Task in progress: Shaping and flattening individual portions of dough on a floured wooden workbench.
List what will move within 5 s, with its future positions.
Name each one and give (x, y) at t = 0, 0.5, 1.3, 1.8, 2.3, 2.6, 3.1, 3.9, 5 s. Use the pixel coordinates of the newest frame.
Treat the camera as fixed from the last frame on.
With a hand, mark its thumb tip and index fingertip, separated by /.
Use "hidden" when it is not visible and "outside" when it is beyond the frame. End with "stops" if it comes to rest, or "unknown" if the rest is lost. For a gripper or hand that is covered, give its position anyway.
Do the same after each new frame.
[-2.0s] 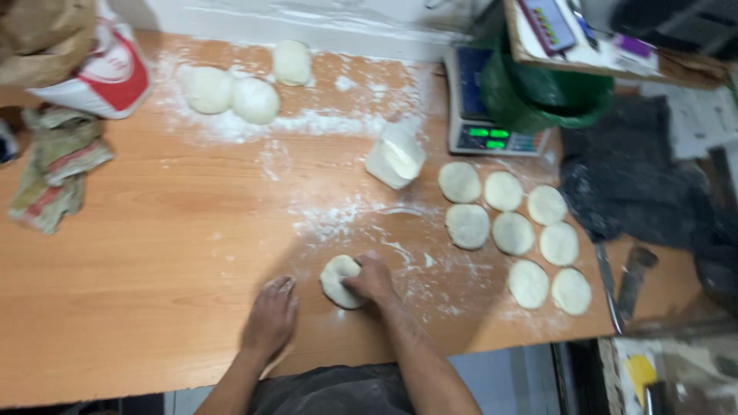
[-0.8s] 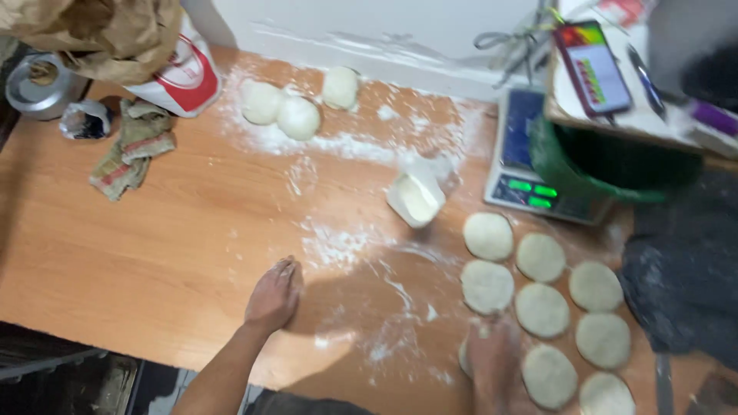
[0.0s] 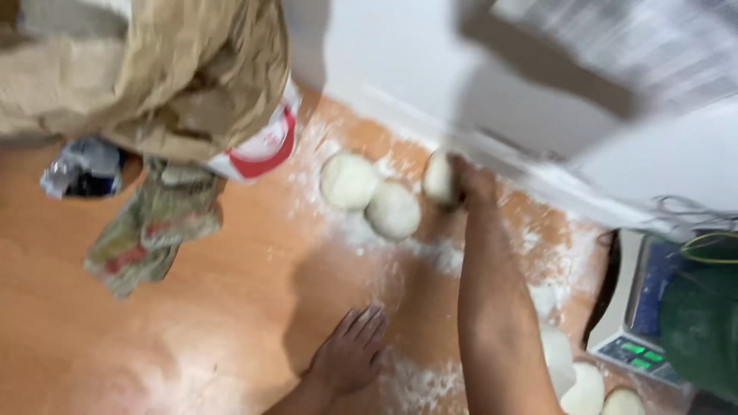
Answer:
round dough portion: (443, 178) (480, 201) (439, 404) outside outside outside outside outside outside
left hand: (384, 361)/(381, 328) (380, 358)/(378, 325) (420, 381)/(420, 356) (416, 405)/(417, 380) outside/(437, 397) outside/(463, 414) outside/(477, 407) outside/(415, 412) outside
right hand: (446, 171)/(454, 182) (489, 202)/(484, 192) (439, 397)/(441, 379) (457, 409)/(459, 389) outside/(455, 394) outside outside outside outside

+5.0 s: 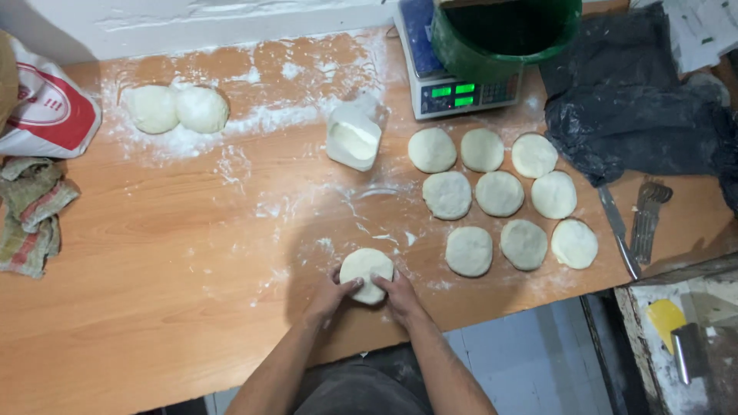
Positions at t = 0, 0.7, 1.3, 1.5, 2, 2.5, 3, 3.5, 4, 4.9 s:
round dough portion: (431, 150) (431, 150) (431, 150) (431, 150) (440, 139) (430, 136) stops
round dough portion: (482, 150) (482, 150) (482, 150) (482, 150) (482, 150) (482, 150) (481, 144) (480, 124) stops
round dough portion: (534, 154) (534, 154) (534, 154) (528, 146) (525, 141) (529, 116) stops
round dough portion: (446, 195) (446, 195) (446, 195) (446, 195) (446, 195) (446, 195) (454, 187) (453, 196) (437, 180) (437, 180)
round dough portion: (499, 194) (499, 194) (499, 194) (499, 194) (499, 194) (499, 194) (499, 194) (499, 194) (499, 194) (489, 168)
round dough portion: (553, 195) (553, 195) (553, 195) (553, 195) (553, 195) (553, 195) (553, 195) (553, 195) (555, 189) (540, 158)
round dough portion: (367, 276) (356, 258) (358, 267) stops
left hand: (364, 278)/(353, 257) (363, 267)/(333, 252) (424, 215)/(406, 198) (423, 157)/(400, 152) (448, 143)/(428, 143) (435, 135)/(412, 127) (466, 187)/(436, 171) (450, 191)/(434, 186) (477, 184)/(463, 173) (489, 168)/(468, 153)
right hand: (374, 273)/(373, 257) (370, 257)/(370, 242) (540, 166)/(548, 155) (536, 143)/(543, 118) (532, 135)/(525, 127) (507, 136)/(514, 124) (487, 145)/(493, 138) (499, 133)/(510, 117) (563, 186)/(567, 179) (570, 200)/(579, 187)

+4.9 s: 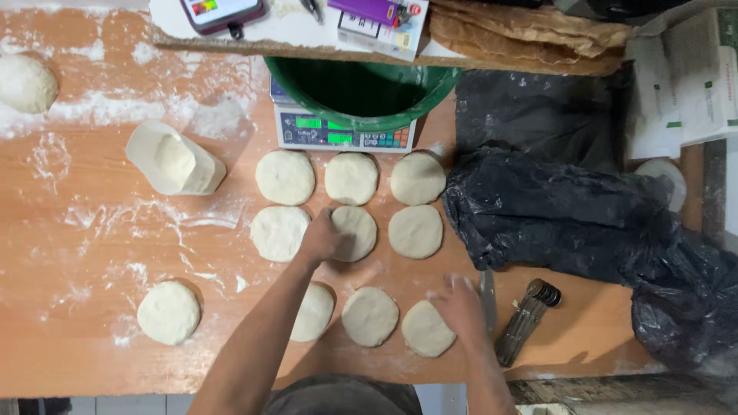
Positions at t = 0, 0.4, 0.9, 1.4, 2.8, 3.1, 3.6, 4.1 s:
round dough portion: (309, 310) (307, 313) (298, 308) (279, 294) stops
round dough portion: (370, 317) (370, 317) (370, 317) (369, 322) (350, 294) stops
round dough portion: (428, 327) (426, 331) (422, 287) stops
round dough portion: (168, 312) (168, 312) (168, 312) (168, 312) (296, 364) (403, 353) (424, 349) (429, 342)
left hand: (349, 234)/(334, 208) (304, 314)/(284, 292) (292, 317)/(293, 292) (271, 291)/(261, 271) (292, 390)/(295, 347) (398, 375)/(402, 345) (360, 362)/(360, 348) (197, 337)/(200, 322)
right hand: (431, 292)/(450, 277) (428, 334)/(441, 302) (425, 293)/(446, 280) (376, 317)/(390, 312) (316, 369)/(313, 357) (419, 359)/(427, 350) (441, 353)/(464, 340) (300, 331)/(302, 313)

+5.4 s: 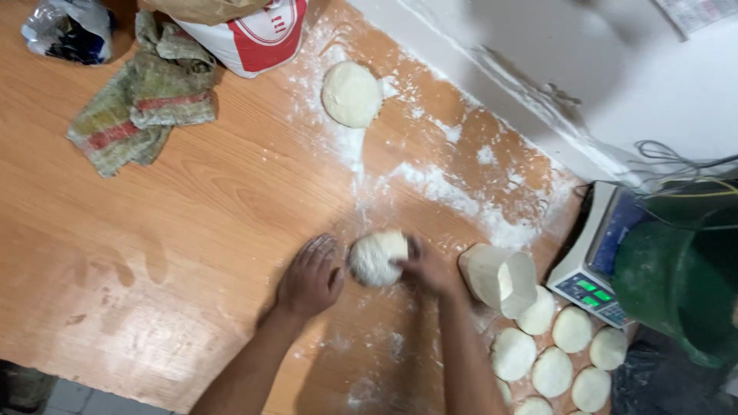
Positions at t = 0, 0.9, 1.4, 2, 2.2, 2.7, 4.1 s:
round dough portion: (379, 257) (398, 324) (400, 325) (401, 346) (401, 350) (397, 342) outside
left hand: (341, 266)/(336, 240) (399, 307)/(397, 290) (386, 316)/(389, 300) (432, 350)/(436, 320) (426, 328)/(428, 295) (434, 349)/(432, 312) outside
right hand: (393, 255)/(396, 230) (408, 332)/(413, 312) (431, 326)/(433, 310) (446, 360)/(446, 348) (443, 361)/(444, 349) (442, 363)/(441, 352) outside

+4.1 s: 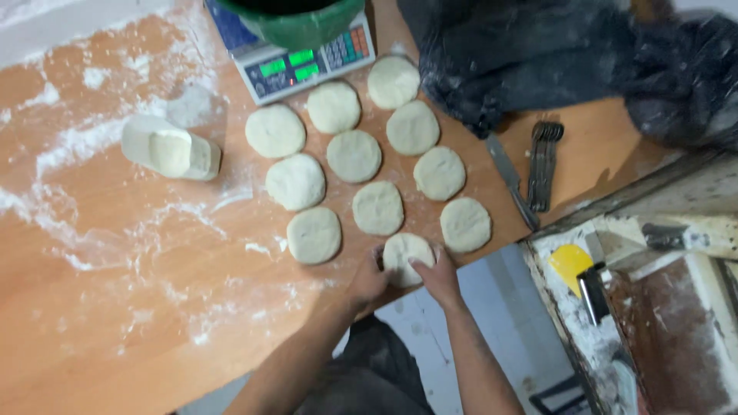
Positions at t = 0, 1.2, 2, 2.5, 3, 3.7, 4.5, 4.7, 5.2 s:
round dough portion: hidden outside outside (75, 230) (171, 285) (191, 294) (200, 294) (203, 296) (233, 322)
left hand: (393, 269)/(389, 243) outside outside (57, 216)/(63, 200) (146, 262)/(155, 249) (221, 276)/(203, 255) (214, 277)/(190, 253) (209, 286)/(181, 268) (220, 327)/(229, 301)
right hand: (412, 260)/(422, 244) outside (6, 203)/(26, 177) (164, 244)/(174, 230) (225, 236)/(228, 225) (260, 272)/(260, 255) (266, 276)/(266, 262) (268, 278)/(267, 264) (249, 323)/(234, 301)

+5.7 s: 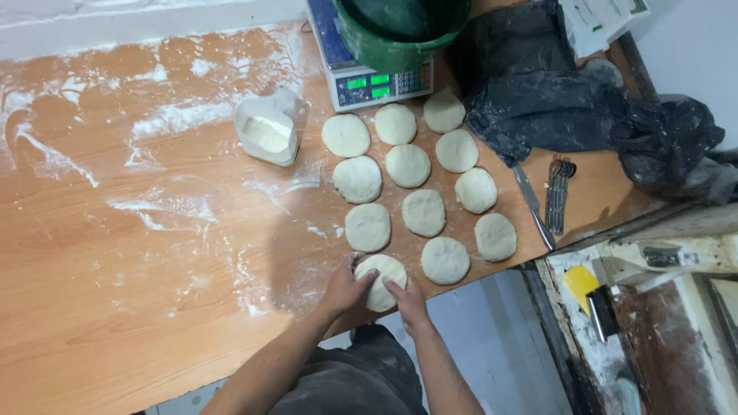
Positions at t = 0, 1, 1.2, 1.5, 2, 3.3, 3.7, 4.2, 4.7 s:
round dough portion: (379, 281) (383, 266) stops
white plastic flour container: (266, 131) (266, 131) (268, 133) (315, 206) (279, 197) (285, 193) (290, 194) (345, 225) (419, 235)
left hand: (372, 269)/(359, 256) (289, 163)/(263, 172) (265, 148)/(257, 153) (300, 210)/(285, 192) (266, 220)/(255, 206) (267, 209)/(259, 199) (277, 216)/(260, 200) (331, 248)/(309, 231) (405, 265)/(374, 241)
right hand: (386, 278)/(387, 268) (405, 261)/(405, 241) (384, 238)/(382, 220) (321, 212)/(319, 212) (352, 127)/(350, 122) (421, 219)/(416, 213) (465, 222)/(467, 222) (467, 142)/(465, 134) (462, 208)/(448, 207)

